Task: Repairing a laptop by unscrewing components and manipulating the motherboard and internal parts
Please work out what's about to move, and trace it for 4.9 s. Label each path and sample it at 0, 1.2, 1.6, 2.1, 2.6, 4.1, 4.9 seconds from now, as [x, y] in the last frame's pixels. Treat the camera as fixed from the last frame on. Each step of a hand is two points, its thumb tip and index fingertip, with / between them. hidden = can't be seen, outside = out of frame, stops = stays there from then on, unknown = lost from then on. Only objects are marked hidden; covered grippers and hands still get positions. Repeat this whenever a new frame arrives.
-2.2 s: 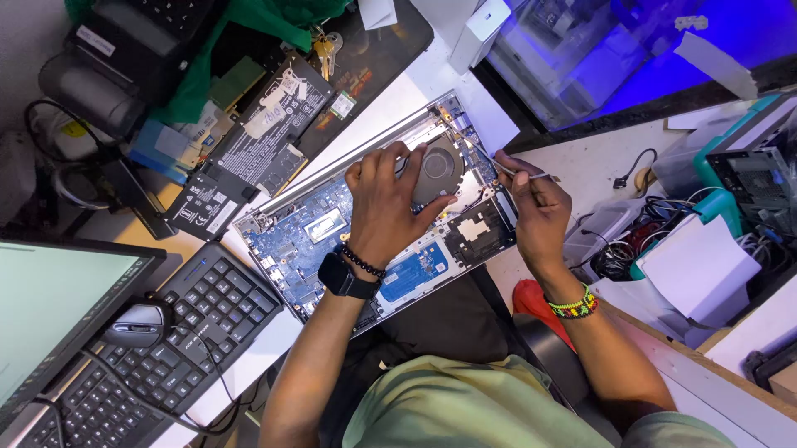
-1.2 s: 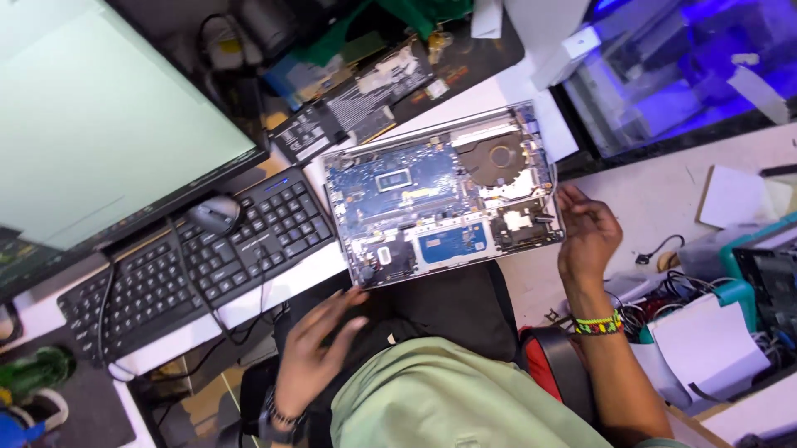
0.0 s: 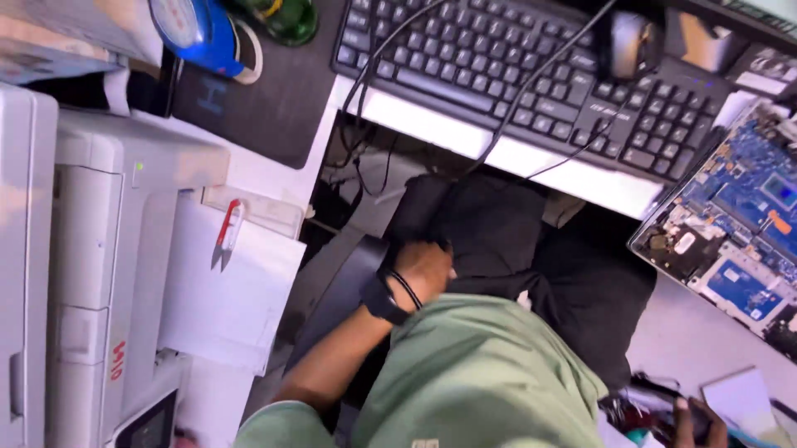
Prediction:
open silver laptop with exposed motherboard: [766, 224] [766, 224] [766, 224] [766, 224] [766, 224] [773, 261] [746, 262]
black computer keyboard: [529, 77] [529, 77] [529, 77] [529, 79] [532, 64] [514, 14] [514, 14]
dark computer mouse: [626, 44] [626, 44] [626, 44] [634, 60] [630, 44] hidden hidden
left hand: [445, 268]/[448, 254] [458, 225]/[447, 231] [468, 156]/[454, 123] [438, 139]/[449, 116] [440, 129]/[447, 99] [678, 255]/[697, 200] [742, 171]/[754, 136]
right hand: [679, 405]/[693, 405] [618, 375]/[661, 360] [667, 201]/[764, 104] [642, 211]/[709, 76] [659, 186]/[724, 55] outside outside

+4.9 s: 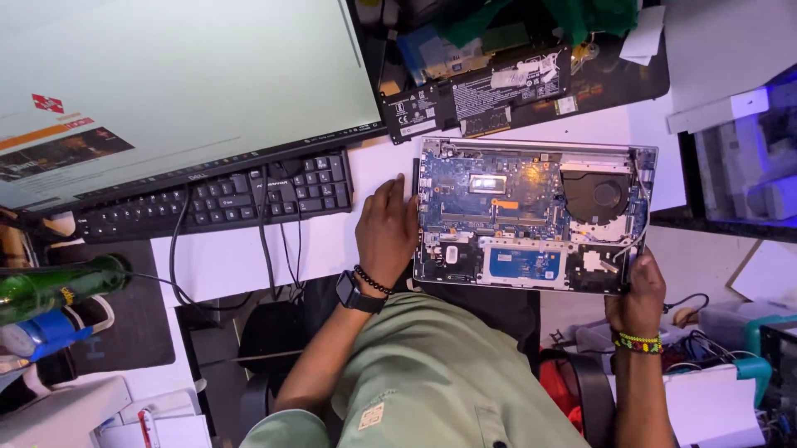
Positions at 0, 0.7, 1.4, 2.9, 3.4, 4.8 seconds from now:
open silver laptop with exposed motherboard: [532, 215] [517, 235] [509, 235] [466, 211] [466, 211] [475, 190]
slim dark precision screwdriver: [415, 187] [415, 187] [368, 238] [535, 249] [548, 257] [614, 282]
left hand: [414, 198]/[401, 174] [389, 224]/[403, 183] [371, 250]/[372, 220] [544, 269]/[544, 227] [544, 250]/[565, 230] [525, 206]/[534, 169]
right hand: [640, 254]/[622, 252] [620, 263]/[623, 237] [616, 254]/[628, 229] [532, 253]/[521, 237] [530, 286]/[529, 270] [579, 272]/[570, 263]

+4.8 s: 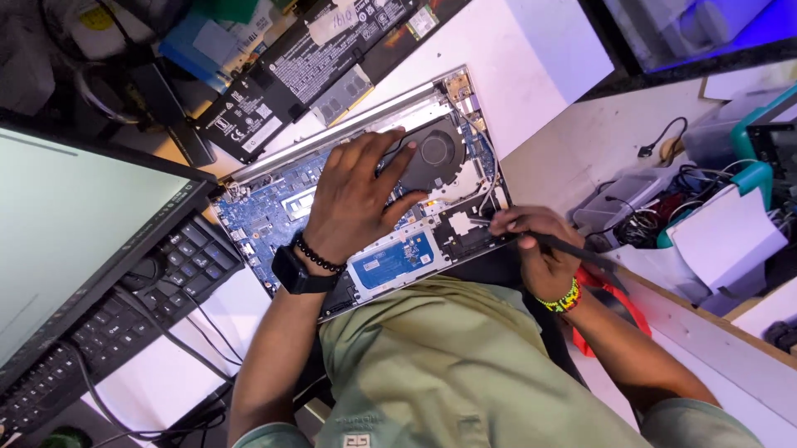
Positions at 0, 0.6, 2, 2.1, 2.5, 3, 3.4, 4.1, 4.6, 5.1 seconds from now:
slim dark precision screwdriver: [558, 246] [547, 256] [491, 70] [491, 70] [491, 70] [491, 70] [491, 70] [491, 70] [491, 70] [492, 34]
left hand: [427, 192]/[414, 147] [428, 191]/[416, 152] [372, 159]/[403, 138] [369, 163]/[400, 131] [377, 148]/[402, 117] [376, 153]/[403, 123] [395, 154]/[412, 131] [448, 174]/[443, 133] [450, 169]/[442, 133] [436, 170]/[439, 137]
right hand: [519, 240]/[509, 226] [511, 230]/[508, 224] [504, 111]/[511, 106] [510, 164]/[513, 144] [495, 220]/[476, 207] [488, 218]/[476, 212] [506, 187]/[498, 187] [494, 180]/[490, 159] [540, 141]/[532, 134] [504, 71]/[503, 49]

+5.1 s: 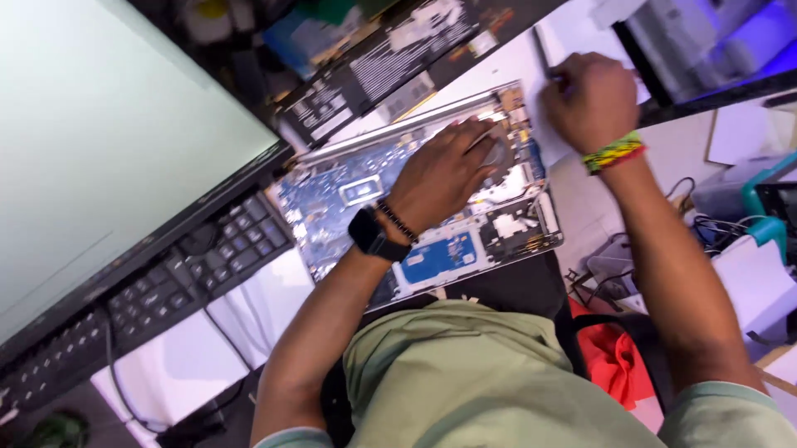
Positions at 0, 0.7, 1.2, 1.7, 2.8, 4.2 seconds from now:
slim dark precision screwdriver: [545, 60] [595, 208] [587, 201] [589, 207] [557, 307] [553, 293]
left hand: [491, 171]/[496, 140] [473, 134]/[491, 104] [482, 74]/[484, 78] [486, 65]/[468, 80] [471, 291]/[477, 284] [476, 291]/[482, 285]
right hand: [553, 93]/[552, 76] [584, 210]/[570, 211] [575, 203]/[565, 209] [582, 206]/[572, 212] [535, 306]/[549, 298] [539, 303]/[543, 287]

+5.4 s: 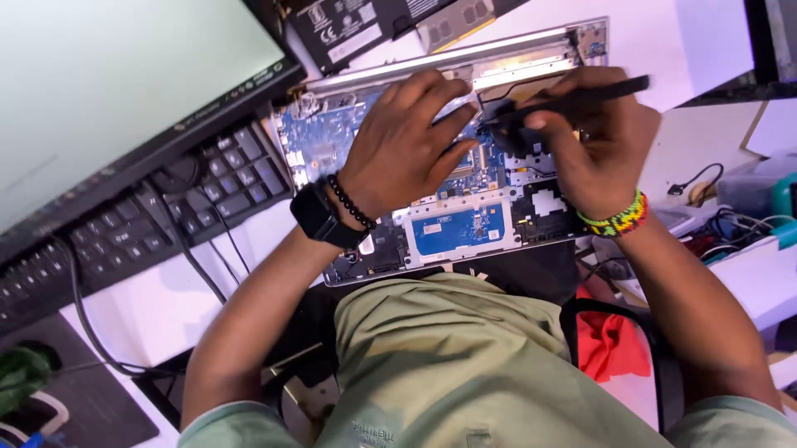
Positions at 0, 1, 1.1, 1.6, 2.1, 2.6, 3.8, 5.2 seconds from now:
slim dark precision screwdriver: [573, 100] [541, 101] [541, 100] [523, 100] [533, 112] [530, 100] [496, 88] outside
left hand: [474, 142]/[470, 108] [469, 141]/[467, 109] [469, 140]/[466, 107] [473, 129]/[475, 83] [534, 84]/[559, 77] [549, 106]/[545, 86] [525, 87]/[536, 82] [360, 19]/outside
right hand: [529, 107]/[558, 92] [500, 111]/[517, 93] [501, 110]/[519, 92] [487, 118]/[501, 101] [492, 112]/[507, 81] [486, 97]/[516, 90] [506, 91]/[531, 118] outside

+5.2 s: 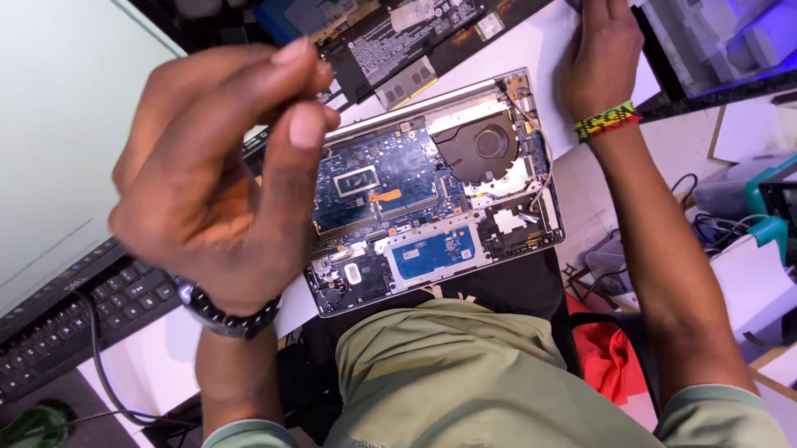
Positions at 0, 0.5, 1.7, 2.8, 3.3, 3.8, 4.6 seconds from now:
slim dark precision screwdriver: [575, 5] [565, 1] [561, 18] hidden hidden [517, 10] [624, 25]
flat black laptop battery: [398, 44] [398, 44] [398, 44] [383, 39] [466, 26] [427, 32] [480, 48]
left hand: [309, 105]/[304, 59] [319, 89]/[326, 47] [334, 72]/[335, 42] [338, 104]/[344, 22] [348, 81]/[374, 49] [327, 100]/[358, 56] [366, 108]/[411, 59]
right hand: [588, 41]/[581, 1] [587, 43]/[579, 2] [571, 38]/[578, 20] outside [507, 3]/[525, 6] [503, 11]/[520, 5] [593, 27]/[597, 26]

